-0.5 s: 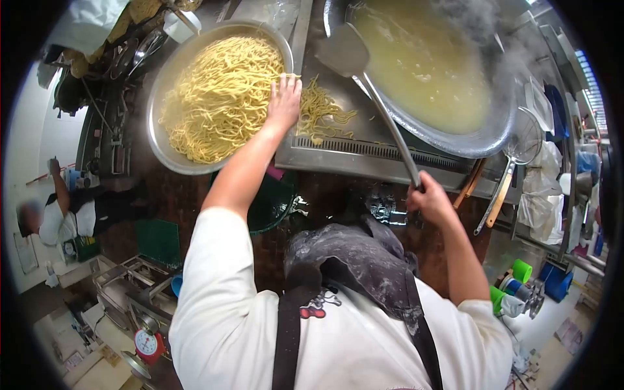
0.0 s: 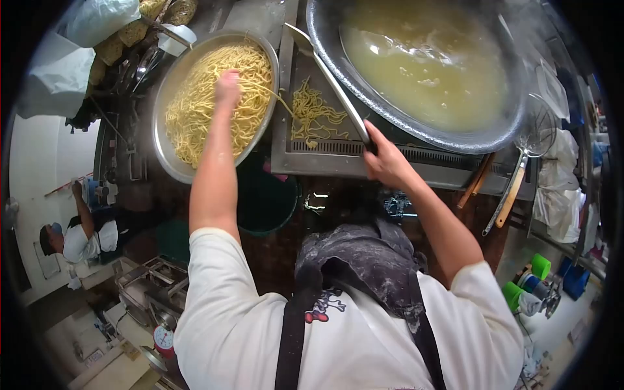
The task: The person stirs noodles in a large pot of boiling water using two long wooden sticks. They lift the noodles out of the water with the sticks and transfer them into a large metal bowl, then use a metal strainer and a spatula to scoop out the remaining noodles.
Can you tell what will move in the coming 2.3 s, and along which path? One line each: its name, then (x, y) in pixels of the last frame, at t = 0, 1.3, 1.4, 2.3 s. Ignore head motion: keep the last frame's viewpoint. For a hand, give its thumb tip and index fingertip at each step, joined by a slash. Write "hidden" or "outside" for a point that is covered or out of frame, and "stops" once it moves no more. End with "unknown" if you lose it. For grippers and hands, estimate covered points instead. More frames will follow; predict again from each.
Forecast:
long metal spatula: (331, 83) (306, 209) (335, 187) (403, 143)
small pile of loose noodles: (314, 115) (301, 141) (310, 137) (310, 137)
left hand: (234, 74)/(237, 72) (241, 243)/(237, 226) (246, 243)/(241, 225) (285, 173)/(268, 162)
right hand: (370, 148)/(368, 119) (334, 267)/(340, 241) (353, 250)/(365, 227) (476, 158)/(457, 137)

